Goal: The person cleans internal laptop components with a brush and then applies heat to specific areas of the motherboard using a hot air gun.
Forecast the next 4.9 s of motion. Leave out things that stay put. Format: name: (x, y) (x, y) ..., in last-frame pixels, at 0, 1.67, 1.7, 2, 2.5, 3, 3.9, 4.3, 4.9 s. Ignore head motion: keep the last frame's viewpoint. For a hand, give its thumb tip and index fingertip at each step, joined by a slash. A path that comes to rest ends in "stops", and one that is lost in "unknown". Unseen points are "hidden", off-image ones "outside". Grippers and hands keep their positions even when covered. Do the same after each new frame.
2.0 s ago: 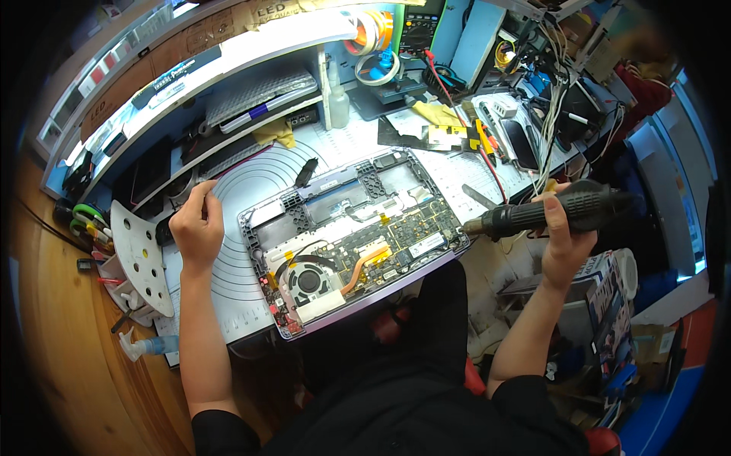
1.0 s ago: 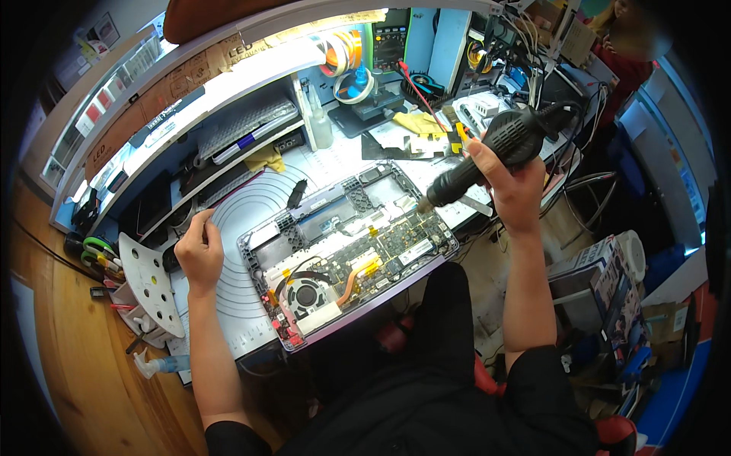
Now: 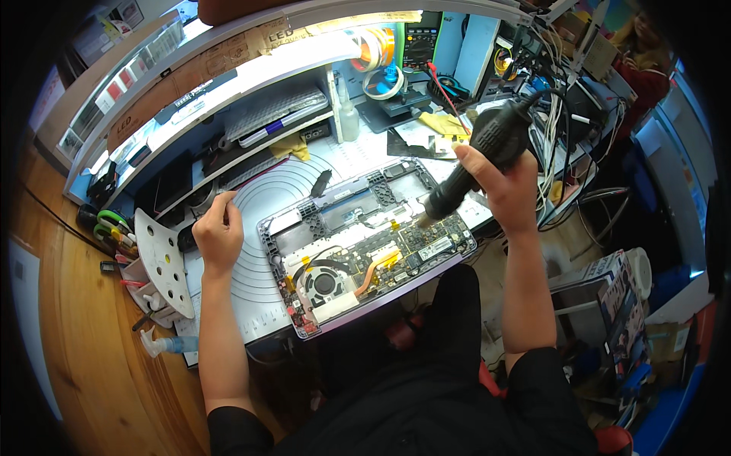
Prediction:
black hot air gun: (480, 155) (488, 204) (487, 202) (466, 216) (427, 205) (416, 201) (391, 201) (344, 233) (354, 224)
right hand: (462, 150)/(469, 147) (483, 182)/(491, 167) (482, 183)/(489, 167) (467, 188)/(473, 172) (419, 187)/(427, 171) (410, 178)/(415, 166) (385, 180)/(391, 161) (333, 238)/(343, 195) (339, 250)/(346, 202)

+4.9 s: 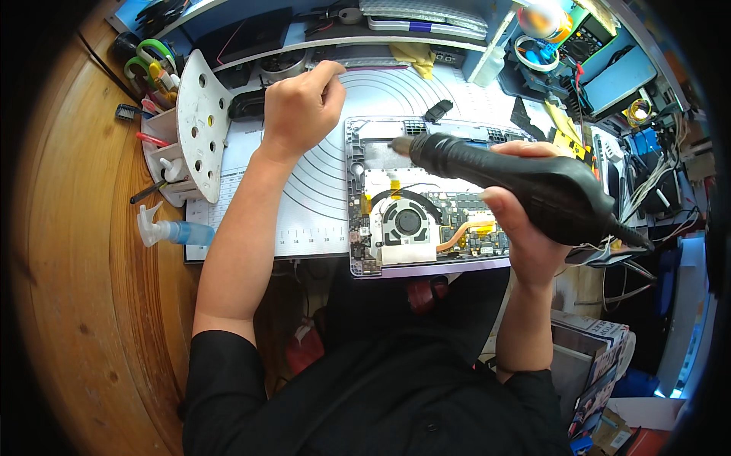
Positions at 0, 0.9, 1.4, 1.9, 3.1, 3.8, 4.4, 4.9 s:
black hot air gun: (512, 180) (617, 252) (610, 293) (604, 253) (583, 214) (632, 266) (634, 278) (628, 283)
left hand: (333, 79)/(342, 74) (309, 83)/(320, 74) (310, 79)/(319, 72) (302, 66)/(319, 77) (331, 78)/(324, 89) (327, 78)/(322, 85) (321, 78)/(310, 93) (320, 76)/(310, 90)
right hand: (477, 199)/(514, 151) (611, 250)/(630, 239) (615, 286)/(630, 271) (611, 243)/(627, 232) (573, 210)/(592, 194) (644, 261)/(651, 256) (641, 273)/(646, 266) (635, 276)/(642, 270)

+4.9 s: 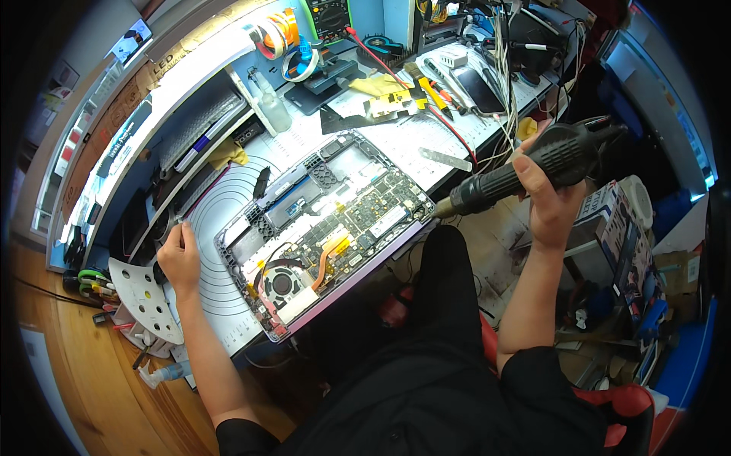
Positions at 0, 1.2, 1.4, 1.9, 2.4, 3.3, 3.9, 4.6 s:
black hot air gun: (521, 171) (444, 106) (429, 93) (409, 83) (428, 97) (458, 140) (387, 118) (355, 117)
left hand: (185, 222)/(188, 233) (192, 220)/(195, 228) (194, 220)/(196, 232) (198, 218)/(199, 229) stops
right hand: (521, 158)/(530, 141) (434, 93)/(443, 86) (416, 80)/(424, 78) (397, 68)/(402, 67) (428, 74)/(433, 65) (465, 121)/(470, 105) (384, 96)/(388, 87) (350, 96)/(355, 92)

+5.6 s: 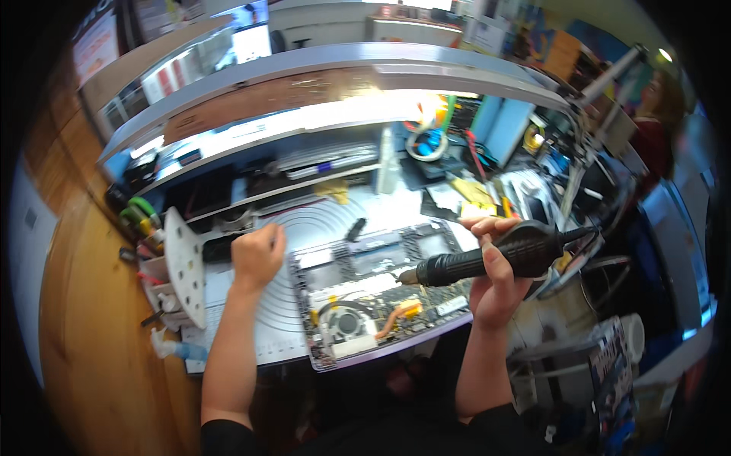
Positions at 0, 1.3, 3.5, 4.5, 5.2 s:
black hot air gun: (484, 259) (523, 265) (504, 263) (542, 259) (532, 241)
left hand: (281, 229)/(276, 237) (269, 220)/(267, 223) (280, 222)/(275, 234) (276, 223)/(273, 228) (275, 223)/(274, 226)
right hand: (488, 246)/(502, 223) (518, 240)/(519, 239) (489, 237)/(497, 234) (540, 235)/(542, 233) (528, 220)/(530, 217)

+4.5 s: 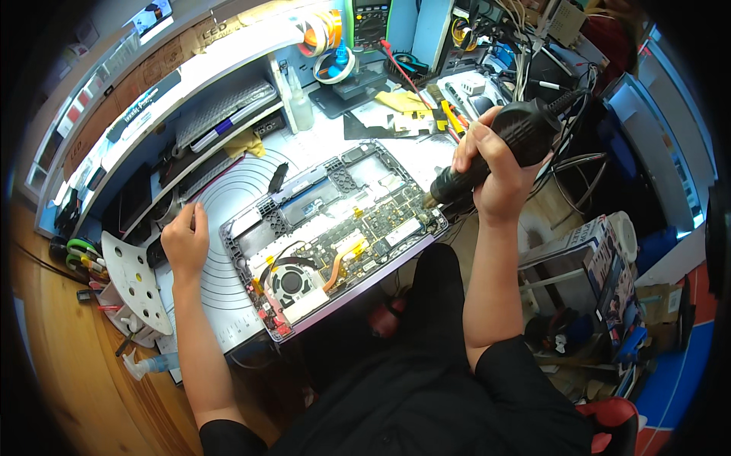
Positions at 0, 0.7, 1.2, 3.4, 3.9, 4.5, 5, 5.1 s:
black hot air gun: (491, 155) (473, 136) (460, 134) (417, 162) (402, 167) (356, 179) (348, 166) (358, 168)
right hand: (480, 126)/(482, 124) (460, 111)/(463, 108) (443, 108)/(447, 108) (411, 130)/(403, 121) (397, 137)/(391, 126) (302, 197)/(313, 178) (303, 184)/(314, 171) (308, 189)/(317, 173)

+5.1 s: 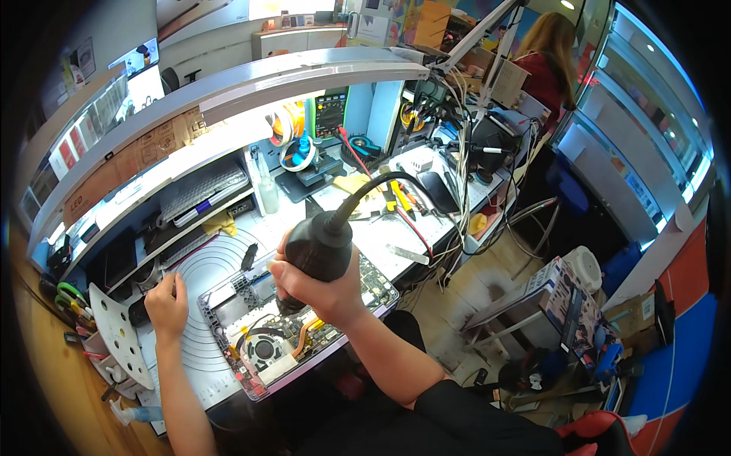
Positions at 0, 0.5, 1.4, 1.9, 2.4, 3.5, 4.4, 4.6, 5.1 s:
black hot air gun: (311, 258) (308, 275) (321, 290) (344, 295) (360, 298) (381, 284) (401, 265) (402, 266) (409, 259)
right hand: (273, 275)/(280, 262) (288, 272)/(289, 260) (317, 273)/(311, 250) (351, 284)/(337, 263) (349, 286)/(348, 262) (375, 267)/(371, 244) (386, 243)/(388, 228) (387, 242)/(389, 228) (394, 237)/(398, 227)

